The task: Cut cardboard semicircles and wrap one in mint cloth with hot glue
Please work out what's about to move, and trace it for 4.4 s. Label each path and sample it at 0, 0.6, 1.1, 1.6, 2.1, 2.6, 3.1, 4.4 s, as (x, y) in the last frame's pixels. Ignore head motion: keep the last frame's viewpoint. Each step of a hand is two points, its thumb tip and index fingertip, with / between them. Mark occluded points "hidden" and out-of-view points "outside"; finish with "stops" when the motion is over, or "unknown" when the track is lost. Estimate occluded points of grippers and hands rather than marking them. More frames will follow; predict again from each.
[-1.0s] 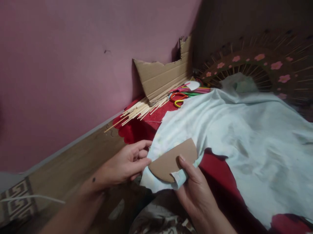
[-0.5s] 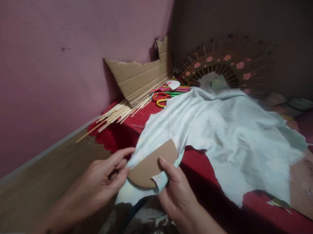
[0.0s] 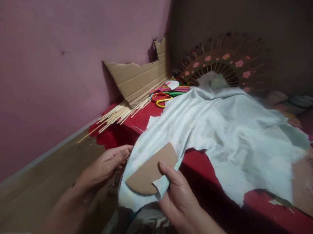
cardboard semicircle: (151, 170) (170, 178) (206, 141) (211, 113) (214, 110) (216, 109) (213, 111) (212, 112)
large mint cloth: (218, 133) (227, 136) (254, 126) (249, 115) (254, 112) (255, 111) (252, 113) (249, 113)
left hand: (132, 150)/(142, 151) (161, 117)/(180, 132) (198, 72)/(215, 100) (214, 75)/(211, 80) (208, 101)/(198, 111) (205, 112)/(197, 116) (198, 117)/(191, 118) (198, 118)/(193, 118)
right hand: (159, 161)/(154, 152) (185, 165)/(171, 150) (216, 133)/(203, 127) (217, 109)/(215, 104) (220, 107)/(216, 102) (219, 108)/(215, 102) (216, 109)/(213, 105) (213, 112)/(210, 107)

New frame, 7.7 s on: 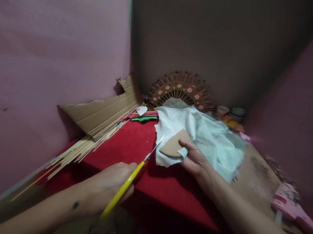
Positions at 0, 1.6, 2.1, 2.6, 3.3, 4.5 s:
cardboard semicircle: (175, 144) (174, 148) (174, 155) (173, 161) (173, 164) (174, 169)
large mint cloth: (201, 135) (198, 136) (198, 137) (197, 139) (195, 140) (195, 141)
yellow and red scissors: (137, 170) hidden (135, 171) (136, 178) (138, 182) (142, 182)
right hand: (177, 142)/(172, 135) (175, 146)/(171, 140) (175, 152)/(171, 147) (174, 157)/(170, 151) (175, 160)/(171, 153) (176, 164)/(171, 156)

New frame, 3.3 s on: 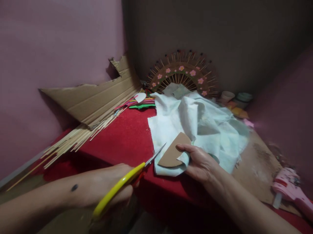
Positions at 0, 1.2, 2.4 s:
cardboard semicircle: (174, 151) (174, 156) (175, 160)
left hand: (130, 198)/(125, 210) (135, 197)/(136, 209) (138, 201)/(133, 214)
right hand: (176, 147)/(172, 140) (177, 151)/(172, 144) (178, 155)/(172, 147)

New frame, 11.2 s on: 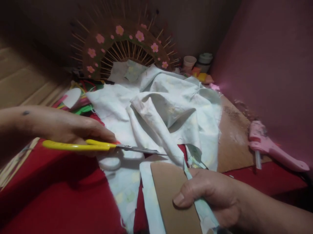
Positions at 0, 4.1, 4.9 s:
cardboard semicircle: (172, 196) (184, 220) (237, 207)
yellow and red scissors: (103, 146) (170, 91) hidden
small mint cloth piece: (150, 195) (153, 222) (206, 206)
left hand: (105, 141)/(111, 144) (163, 105)/(168, 92) unknown
right hand: (184, 211)/(158, 205) outside/(160, 233) (246, 208)/(208, 200)

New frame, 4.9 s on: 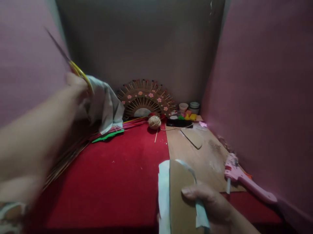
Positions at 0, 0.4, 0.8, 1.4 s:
cardboard semicircle: (182, 197) (167, 154) (160, 140) (157, 141)
yellow and red scissors: hidden hidden (126, 135) (136, 145)
small mint cloth piece: (165, 194) (157, 163) (153, 147) (156, 144)
right hand: (186, 196)/(168, 192) (169, 149)/(164, 147) (161, 136)/(161, 131) (157, 142)/(156, 140)

